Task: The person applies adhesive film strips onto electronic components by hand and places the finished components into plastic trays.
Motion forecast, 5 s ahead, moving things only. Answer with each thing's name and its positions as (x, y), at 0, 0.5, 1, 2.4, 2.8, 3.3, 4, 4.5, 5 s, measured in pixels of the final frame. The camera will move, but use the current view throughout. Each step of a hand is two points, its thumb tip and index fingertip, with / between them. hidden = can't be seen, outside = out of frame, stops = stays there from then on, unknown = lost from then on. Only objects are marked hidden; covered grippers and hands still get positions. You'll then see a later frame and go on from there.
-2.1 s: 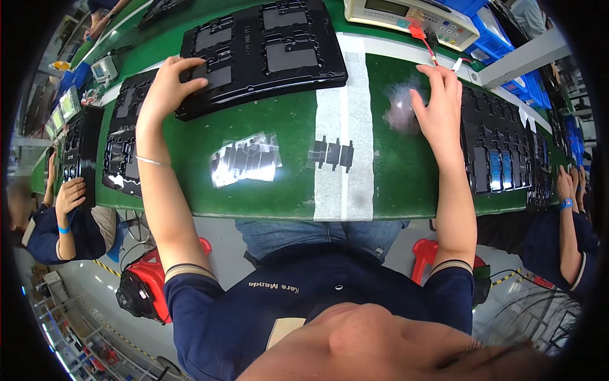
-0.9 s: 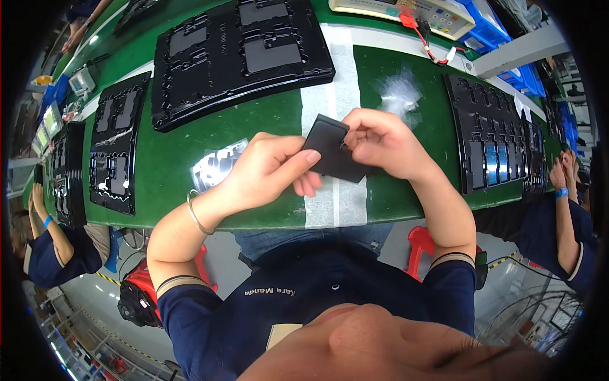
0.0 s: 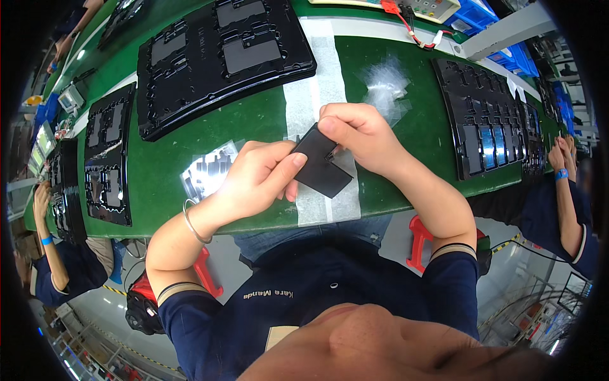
black L-shaped battery: (319, 164) (323, 165) (323, 178) (320, 148) (318, 145) (318, 145) (362, 135) (368, 165) (363, 174)
left hand: (304, 155)/(296, 178) (307, 157)/(302, 178) (299, 164)/(309, 189) (304, 157)/(321, 166) (303, 154)/(320, 164) (303, 154)/(319, 164) (301, 197)/(315, 168) (296, 208)/(311, 177) (299, 197)/(306, 184)
right hand: (318, 122)/(323, 140) (322, 124)/(325, 138) (347, 160)/(306, 123) (331, 139)/(323, 112) (329, 137)/(321, 108) (326, 139)/(316, 112) (378, 145)/(370, 129) (374, 202)/(360, 150) (371, 207)/(347, 165)

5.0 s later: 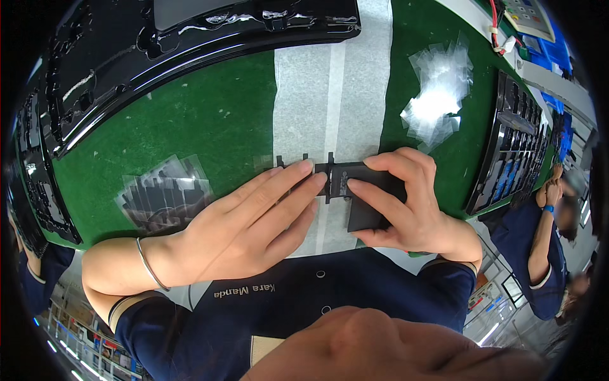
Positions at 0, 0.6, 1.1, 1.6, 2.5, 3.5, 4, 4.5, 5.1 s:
black L-shaped battery: (371, 193) (370, 194) (370, 194) (370, 193) (368, 192) (329, 242) (299, 277) (296, 272) (321, 266)
clear sheet with black adhesive strips: (306, 178) (306, 179) (307, 179) (308, 177) (307, 176) (353, 194) (330, 245) (356, 177) (356, 177)
left hand: (283, 219)/(296, 205) (283, 221)/(297, 207) (285, 220)/(300, 206) (275, 230)/(307, 194) (280, 227)/(311, 191) (302, 260)/(258, 233) (291, 270)/(252, 242) (288, 267)/(244, 244) (308, 266)/(301, 275)

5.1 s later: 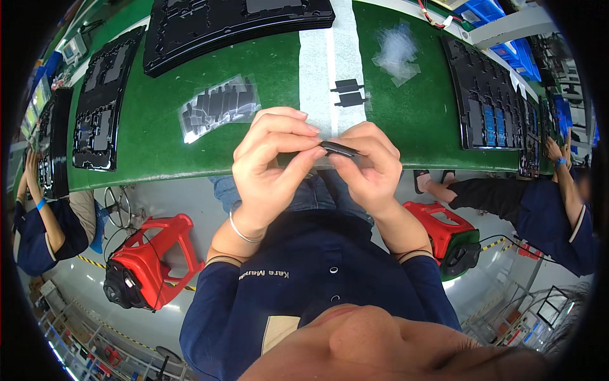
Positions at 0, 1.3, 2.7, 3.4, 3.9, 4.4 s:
black L-shaped battery: (333, 150) (318, 153) (321, 153) (318, 151) (318, 155) (315, 148)
left hand: (322, 150)/(315, 140) (312, 160)/(294, 110) (307, 156)/(315, 142) (302, 152)/(315, 140) (308, 158)/(317, 143) (303, 149)/(312, 134)
right hand: (328, 155)/(334, 141) (342, 137)/(347, 118) (340, 143)/(342, 127) (346, 149)/(354, 131) (350, 140)/(355, 140) (353, 122)/(349, 130)

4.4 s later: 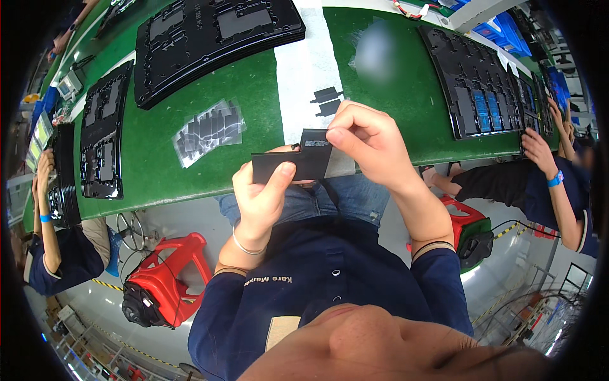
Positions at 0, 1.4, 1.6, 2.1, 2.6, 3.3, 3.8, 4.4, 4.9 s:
black L-shaped battery: (298, 162) (282, 143) (232, 139) (167, 56) (168, 59) (170, 58) (165, 55) stops
clear sheet with black adhesive strips: (327, 101) (327, 101) (327, 101) (321, 110) (316, 115) (317, 159) (333, 148) (299, 94) (304, 115)
small clear film liner: hidden hidden hidden hidden hidden hidden hidden (305, 83) (356, 58)
left hand: (286, 165)/(295, 148) (276, 159)/(286, 140) (228, 144)/(233, 130) (163, 72)/(162, 62) (168, 68)/(156, 52) (189, 73)/(170, 47) (180, 59)/(169, 40) (302, 94)/(297, 92) (305, 120)/(304, 94)
right hand: (331, 132)/(330, 139) (314, 115)/(301, 115) (348, 98)/(335, 90) (331, 157)/(323, 124) (331, 166)/(324, 133) (338, 176)/(334, 172) (347, 156)/(344, 153) (305, 87)/(319, 87) (356, 66)/(361, 58)

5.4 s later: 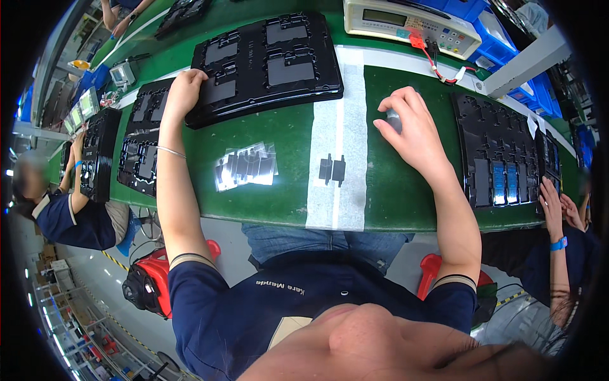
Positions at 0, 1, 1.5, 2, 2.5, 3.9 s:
black L-shaped battery: (218, 91) (300, 142) (305, 157) (215, 84) (218, 91) (218, 91)
black L-shaped battery: (222, 50) (222, 50) (222, 50) (222, 50) (223, 50) (328, 165)
left hand: (202, 72)/(203, 76) (290, 137)/(292, 115) (289, 150)/(294, 128) (205, 77)/(202, 69) (221, 66)/(218, 54) (313, 152)/(325, 163)
right hand: (381, 124)/(388, 112) (371, 130)/(371, 120) (369, 133)/(370, 125) (368, 138)/(369, 130) (362, 141)/(361, 132) (342, 144)/(338, 150)

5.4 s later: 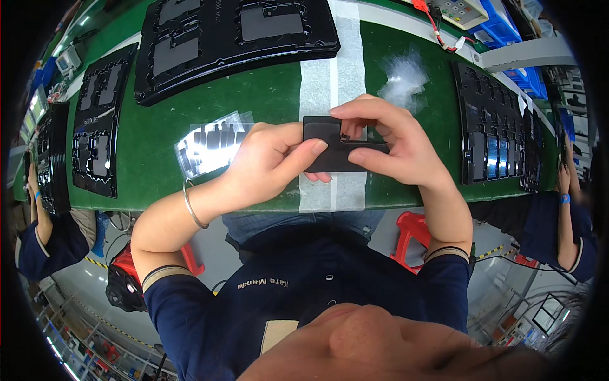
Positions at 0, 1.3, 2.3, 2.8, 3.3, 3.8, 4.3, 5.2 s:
black L-shaped battery: (335, 149) (374, 169) (368, 173) (368, 172) (367, 172) (366, 173) (362, 159) (322, 214)
clear sheet with black adhesive strips: hidden (326, 156) (327, 158) (328, 156) (329, 157) (326, 157) (324, 150) (344, 177)
left hand: (319, 144)/(326, 150) (296, 193)/(313, 166) (301, 187)/(312, 169) (302, 186)/(314, 168) (303, 187)/(315, 169) (298, 188)/(311, 170) (305, 205)/(317, 197) (316, 205)/(290, 165)
right hand: (350, 151)/(335, 115) (375, 204)/(361, 158) (370, 206)/(357, 161) (370, 205)/(357, 159) unknown

